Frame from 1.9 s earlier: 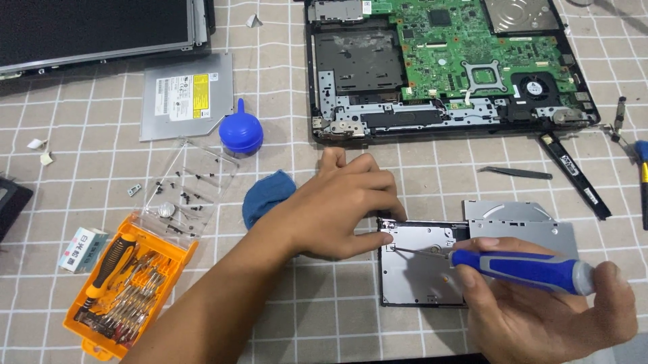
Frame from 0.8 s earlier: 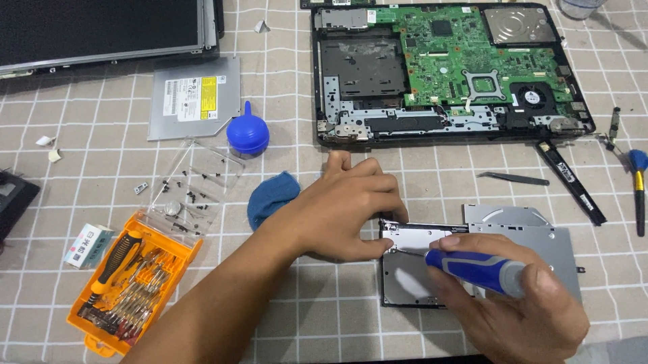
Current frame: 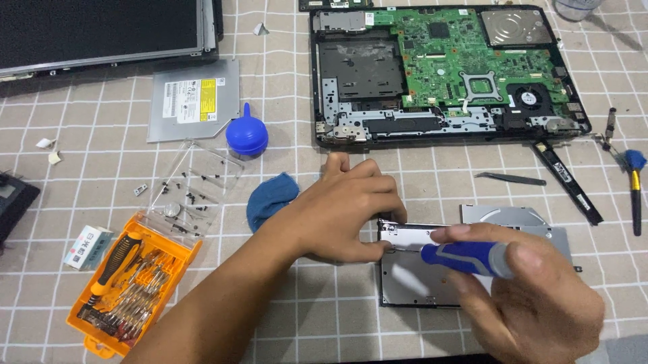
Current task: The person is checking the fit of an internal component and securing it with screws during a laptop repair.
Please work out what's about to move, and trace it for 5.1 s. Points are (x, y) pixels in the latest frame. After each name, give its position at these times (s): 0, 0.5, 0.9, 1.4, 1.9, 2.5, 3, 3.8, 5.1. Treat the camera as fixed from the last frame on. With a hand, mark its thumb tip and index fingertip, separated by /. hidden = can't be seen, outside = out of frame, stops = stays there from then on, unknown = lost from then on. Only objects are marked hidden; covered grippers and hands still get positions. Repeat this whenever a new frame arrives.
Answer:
blue and grey screwdriver: (458, 256) (444, 248) (445, 250) (441, 242) (446, 243) (438, 250) (461, 250) (542, 165) (503, 197)
left hand: (387, 251)/(397, 227) (390, 250)/(397, 228) (389, 247)/(399, 228) (395, 299)/(425, 235) (404, 289)/(426, 230) (401, 290)/(433, 236) (406, 292)/(429, 236) (388, 292)/(379, 266) (404, 311)/(385, 237)
right hand: (458, 279)/(475, 234) (468, 277)/(494, 241) (473, 270)/(495, 250) (463, 267)/(490, 234) (437, 253)/(490, 238) (457, 264)/(487, 242) (437, 264)/(495, 225) (593, 201)/(581, 172) (432, 283)/(448, 226)

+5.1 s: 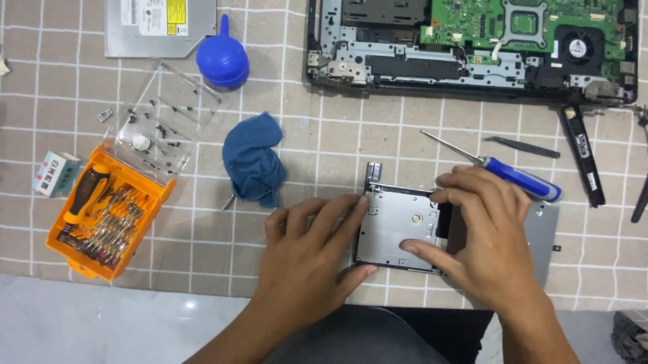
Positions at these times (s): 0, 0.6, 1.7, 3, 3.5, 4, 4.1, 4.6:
small silver metal cover plate: (397, 229) (411, 243) (412, 243) (426, 229) (426, 227) (419, 243) stops
left hand: (371, 270)/(364, 200) (397, 282)/(432, 214) (395, 272)/(458, 218) (426, 260)/(444, 257) (429, 262)/(435, 268) (430, 273)/(434, 273) (433, 270)/(434, 270) (433, 271)/(432, 263)
right hand: (404, 249)/(434, 195) (430, 247)/(440, 201) (427, 253)/(443, 239) (474, 234)/(475, 232) (469, 232)/(473, 229) (473, 260)/(482, 256) (455, 279)/(460, 269) (437, 277)/(448, 282)

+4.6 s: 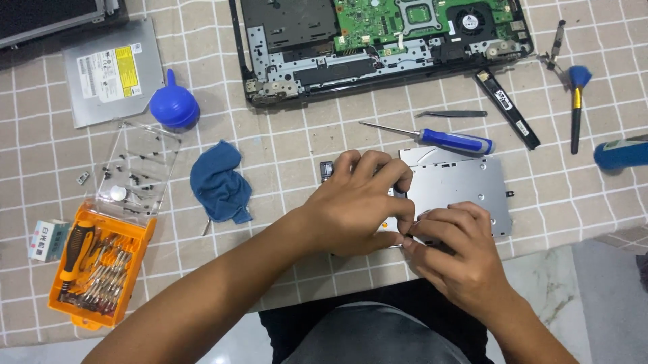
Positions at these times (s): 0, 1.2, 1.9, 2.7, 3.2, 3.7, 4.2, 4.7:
right hand: (403, 245)/(413, 247) (410, 250)/(418, 243) (410, 250)/(412, 244) (409, 248)/(417, 243) (409, 253)/(415, 245) (408, 251)/(408, 250) (405, 250)/(407, 261) (405, 251)/(411, 247)

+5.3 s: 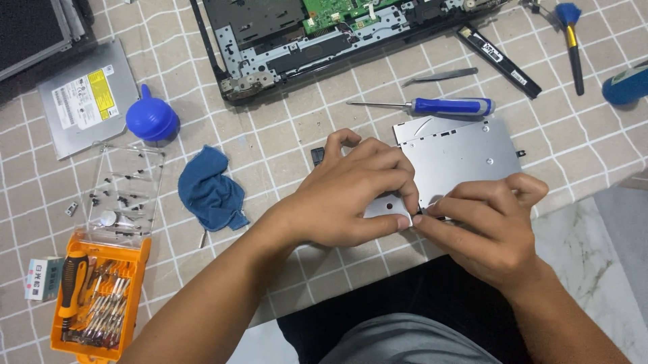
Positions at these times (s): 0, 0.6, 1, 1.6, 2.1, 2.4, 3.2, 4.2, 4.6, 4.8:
small silver metal cover plate: (383, 206) (384, 207) (384, 207) (383, 206) (385, 205) (388, 203) (377, 201) (358, 193) stops
left hand: (410, 224)/(412, 213) (411, 227)/(409, 212) (408, 228)/(409, 214) (411, 228)/(410, 214) (406, 217)/(409, 209) (404, 221)/(410, 196) (363, 211)/(373, 190) (331, 242)/(349, 221) (326, 202)/(335, 155) (325, 190)/(332, 130)
right hand: (426, 218)/(417, 218) (417, 206)/(419, 228) (406, 235)/(416, 234) (408, 233)/(415, 226) (416, 235)/(428, 212) (417, 232)/(420, 225) (401, 232)/(404, 221) (395, 215)/(394, 149) (394, 217)/(393, 139) (378, 222)/(366, 171)

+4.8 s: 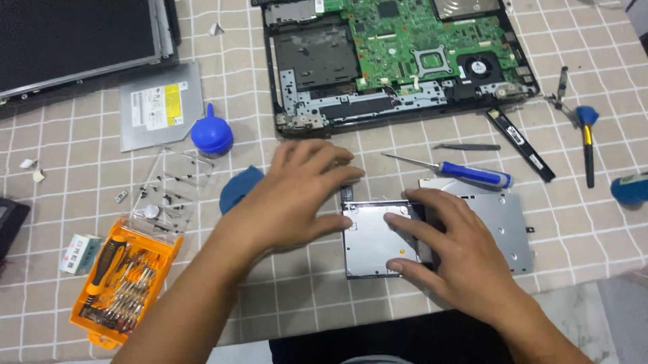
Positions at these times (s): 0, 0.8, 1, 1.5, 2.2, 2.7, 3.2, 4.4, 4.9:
blue and grey screwdriver: (457, 170) (446, 167) (448, 167) (427, 106) (391, 140) (394, 149) (391, 145) (387, 147) (395, 141)
left hand: (350, 228)/(365, 177) (320, 156)/(323, 117) (307, 143)/(305, 111) (325, 164)/(331, 156) (290, 127)/(297, 125) (296, 130)/(302, 128) (295, 128)/(299, 127) (296, 129)/(299, 123) (301, 145)/(301, 106)
right hand: (391, 267)/(389, 219) (455, 183)/(462, 156) (447, 177)/(450, 158) (421, 116)/(418, 96) (398, 147)/(395, 128) (404, 162)/(395, 135) (401, 161)/(389, 138) (392, 157)/(396, 139) (399, 155)/(404, 132)

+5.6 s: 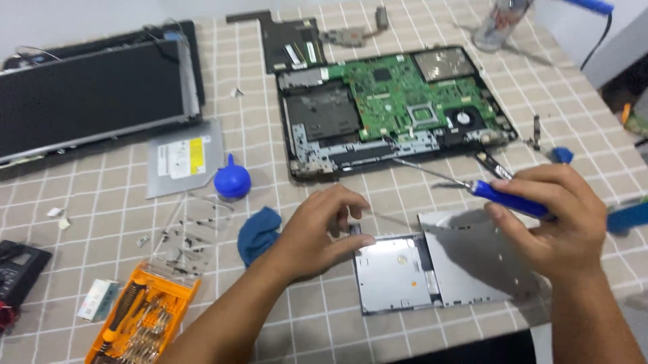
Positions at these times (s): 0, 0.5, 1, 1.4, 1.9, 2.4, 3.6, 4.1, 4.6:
blue and grey screwdriver: (489, 192) (494, 266) (492, 260) (495, 259) (494, 263) (506, 268) (543, 273) (567, 291) (587, 335)
left hand: (374, 245)/(365, 213) (396, 281)/(400, 247) (392, 278)/(405, 250) (393, 279)/(406, 252) (394, 280)/(408, 253) (394, 281)/(408, 251) (417, 241)/(413, 239) (457, 256)/(451, 255) (458, 277)/(453, 278)
right hand: (489, 200)/(501, 186) (505, 282)/(499, 256) (510, 280)/(497, 248) (511, 281)/(497, 247) (509, 282)/(498, 247) (503, 274)/(548, 256) (564, 279)/(601, 277) (590, 299)/(628, 297) (590, 334)/outside

